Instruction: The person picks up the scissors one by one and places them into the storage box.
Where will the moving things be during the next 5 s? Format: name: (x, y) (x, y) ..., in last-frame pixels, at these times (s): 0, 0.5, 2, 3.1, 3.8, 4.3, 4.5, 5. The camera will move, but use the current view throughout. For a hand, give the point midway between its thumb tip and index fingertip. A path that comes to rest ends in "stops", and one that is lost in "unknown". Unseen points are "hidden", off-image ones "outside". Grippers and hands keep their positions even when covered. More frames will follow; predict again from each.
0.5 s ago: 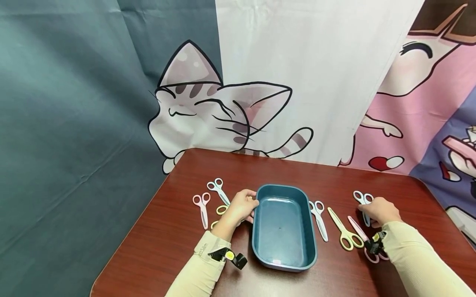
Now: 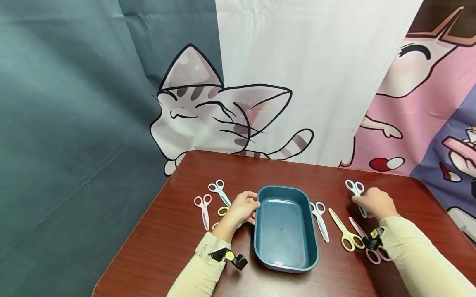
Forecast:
light blue scissors: (358, 196) (328, 188) (280, 210) stops
yellow-green scissors: (345, 232) (345, 232) (345, 232) (345, 232) (345, 233) (343, 231) (340, 223) (322, 208)
right hand: (360, 203) (332, 195) (287, 214) (339, 199) (342, 230) (343, 228) (340, 222) (321, 208)

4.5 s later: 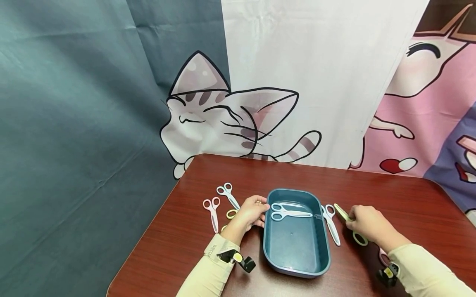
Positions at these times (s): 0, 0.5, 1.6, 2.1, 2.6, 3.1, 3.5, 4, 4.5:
yellow-green scissors: (350, 223) (329, 208) (289, 219) (289, 224) (287, 221) (292, 223) stops
right hand: (350, 224) (330, 210) (292, 221) (290, 229) (289, 227) (289, 225) (289, 226) (308, 195) (333, 215)

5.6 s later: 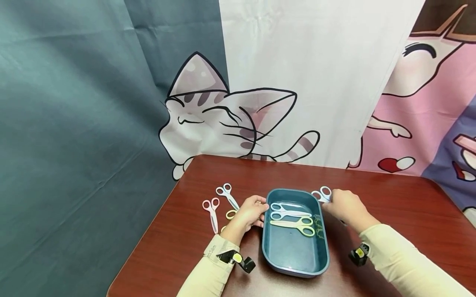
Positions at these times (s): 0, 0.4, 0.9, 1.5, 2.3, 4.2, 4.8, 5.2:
light blue scissors: (327, 200) (327, 195) (298, 202) (286, 232) stops
pink scissors: (374, 235) (374, 235) (374, 235) (374, 235) (374, 235) (375, 237) (341, 218) (308, 219)
right hand: (329, 209) (329, 205) (303, 211) (291, 237) (290, 240) (369, 232) (333, 217) (306, 220)

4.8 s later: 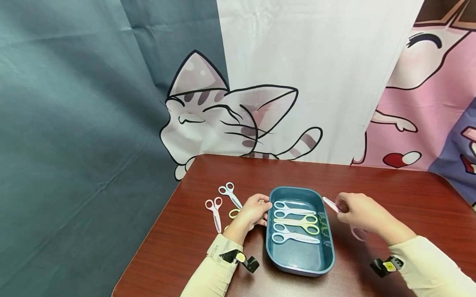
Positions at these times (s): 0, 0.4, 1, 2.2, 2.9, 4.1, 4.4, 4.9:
pink scissors: (345, 216) (311, 217) (294, 243) (292, 252) (301, 252) stops
right hand: (338, 215) (310, 218) (291, 243) (291, 254) (293, 237) (327, 201) (329, 209) (324, 216)

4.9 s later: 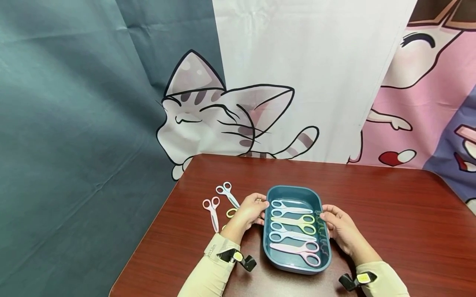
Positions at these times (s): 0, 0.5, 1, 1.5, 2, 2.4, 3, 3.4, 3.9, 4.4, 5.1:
light blue scissors: (228, 194) (228, 194) (228, 194) (228, 194) (226, 190) (225, 188) (235, 200) (234, 198) (237, 191) (262, 191) (297, 212)
left hand: (269, 203) (257, 198) (240, 197) (244, 210) (232, 201) (230, 194) (237, 198) (234, 200) (239, 195) (269, 194) (302, 215)

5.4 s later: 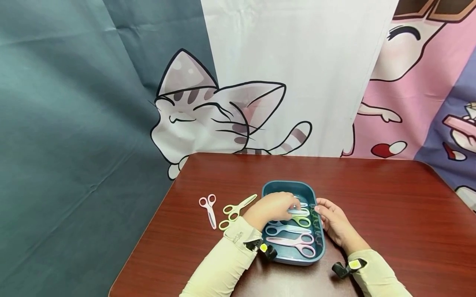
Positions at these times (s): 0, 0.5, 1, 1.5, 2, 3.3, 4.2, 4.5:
light blue scissors: (292, 211) (296, 214) (297, 214) (283, 215) stops
yellow-green scissors: (225, 224) (225, 224) (225, 224) (225, 224) (237, 224) (245, 213) (261, 200) (280, 207)
yellow-green scissors: (239, 207) (239, 207) (239, 207) (239, 207) (239, 207) (241, 202) (242, 220) (242, 220)
left hand: (296, 215) (296, 217) (297, 215) (263, 190) (244, 217) (242, 217) (259, 200) (276, 206)

